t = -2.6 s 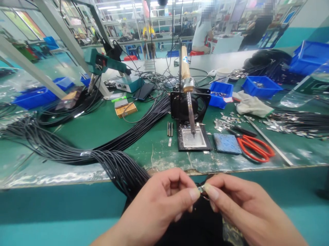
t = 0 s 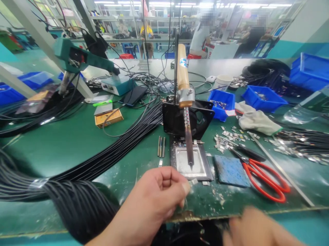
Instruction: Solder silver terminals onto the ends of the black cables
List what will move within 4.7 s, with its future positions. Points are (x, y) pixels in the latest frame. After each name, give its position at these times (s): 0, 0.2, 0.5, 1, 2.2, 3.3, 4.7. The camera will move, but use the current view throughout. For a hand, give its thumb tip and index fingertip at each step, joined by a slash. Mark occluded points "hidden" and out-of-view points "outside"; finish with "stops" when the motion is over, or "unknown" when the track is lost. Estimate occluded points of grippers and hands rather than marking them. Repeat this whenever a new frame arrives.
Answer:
black cable with silver terminal: (192, 183) (193, 181) (193, 179) (193, 178) (194, 176) (194, 172) (194, 170)
thin solder wire: hidden (201, 187) (197, 182) (195, 181) hidden hidden hidden
left hand: (192, 183)/(186, 192) (193, 182)/(188, 192) (195, 179)/(188, 191) (193, 180)/(189, 190) (195, 176)/(188, 185) (195, 174)/(189, 184) (195, 171)/(189, 181)

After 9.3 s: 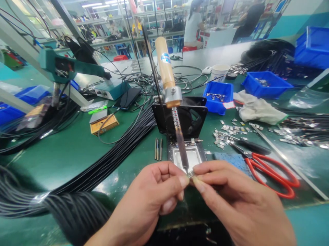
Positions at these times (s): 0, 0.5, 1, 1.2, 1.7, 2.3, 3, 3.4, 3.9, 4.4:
black cable with silver terminal: (190, 176) (190, 187) outside outside outside outside outside outside outside outside
left hand: (194, 176)/(185, 188) (191, 186)/(185, 200) outside unknown
right hand: (198, 184)/(197, 188) (200, 197)/(200, 202) outside outside outside outside outside outside outside outside

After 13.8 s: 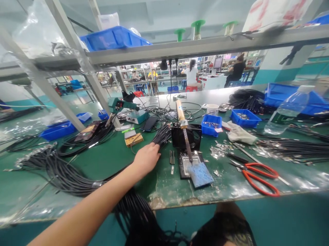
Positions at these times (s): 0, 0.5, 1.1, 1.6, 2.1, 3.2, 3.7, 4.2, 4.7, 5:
black cable with silver terminal: (157, 141) (169, 163) (204, 225) (219, 226) (217, 229) (208, 208) (207, 203) (206, 206) (205, 204) (203, 200)

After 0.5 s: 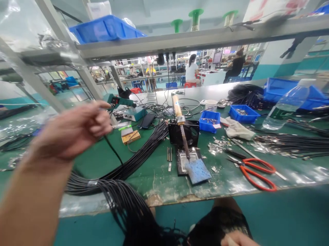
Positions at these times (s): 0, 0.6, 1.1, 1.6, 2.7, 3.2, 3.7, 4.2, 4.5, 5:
black cable with silver terminal: (166, 161) (200, 222) (215, 222) (213, 226) (203, 205) (203, 200) (202, 203) (201, 201) (199, 196) (196, 181)

